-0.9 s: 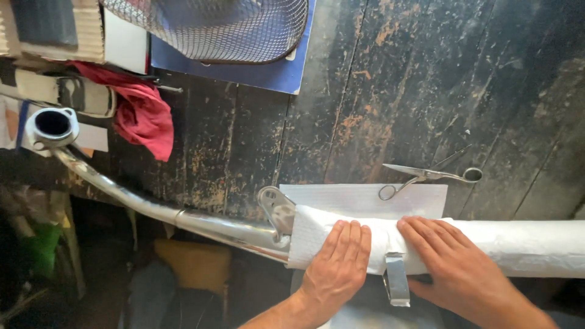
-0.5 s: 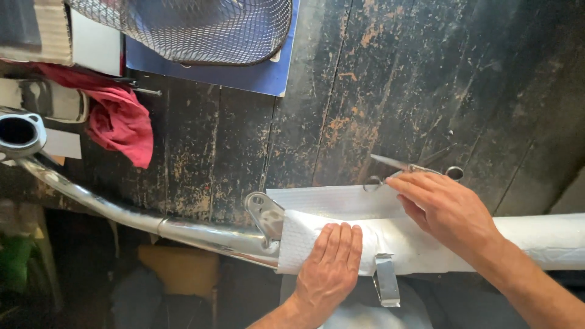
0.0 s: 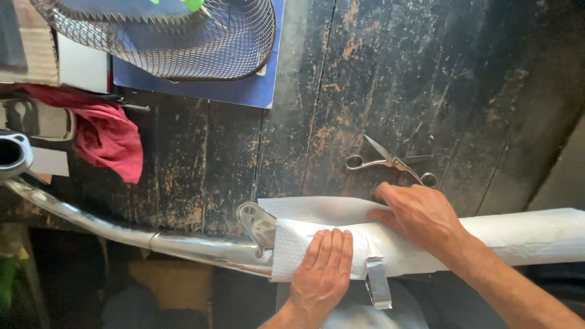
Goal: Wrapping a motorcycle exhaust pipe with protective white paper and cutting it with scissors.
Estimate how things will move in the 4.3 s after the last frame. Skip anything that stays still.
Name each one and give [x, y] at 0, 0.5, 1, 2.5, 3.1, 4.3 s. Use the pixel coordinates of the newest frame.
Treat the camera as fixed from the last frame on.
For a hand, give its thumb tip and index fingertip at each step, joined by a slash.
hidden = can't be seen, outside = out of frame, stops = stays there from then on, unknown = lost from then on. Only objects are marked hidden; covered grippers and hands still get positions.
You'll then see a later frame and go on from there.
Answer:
white wrapping paper sheet: [329, 230] [337, 239] [340, 240] [350, 245] [352, 247] [347, 260]
left hand: [338, 253]/[347, 233] [339, 251]/[347, 231] [345, 248]/[357, 228] [361, 249]/[369, 236] [359, 252]/[371, 245] [370, 270]/[390, 254]
right hand: [369, 213]/[388, 202] [371, 211]/[380, 211] [370, 213]/[378, 211] [386, 253]/[388, 245] [404, 292]/[421, 267] [400, 270]/[400, 248]

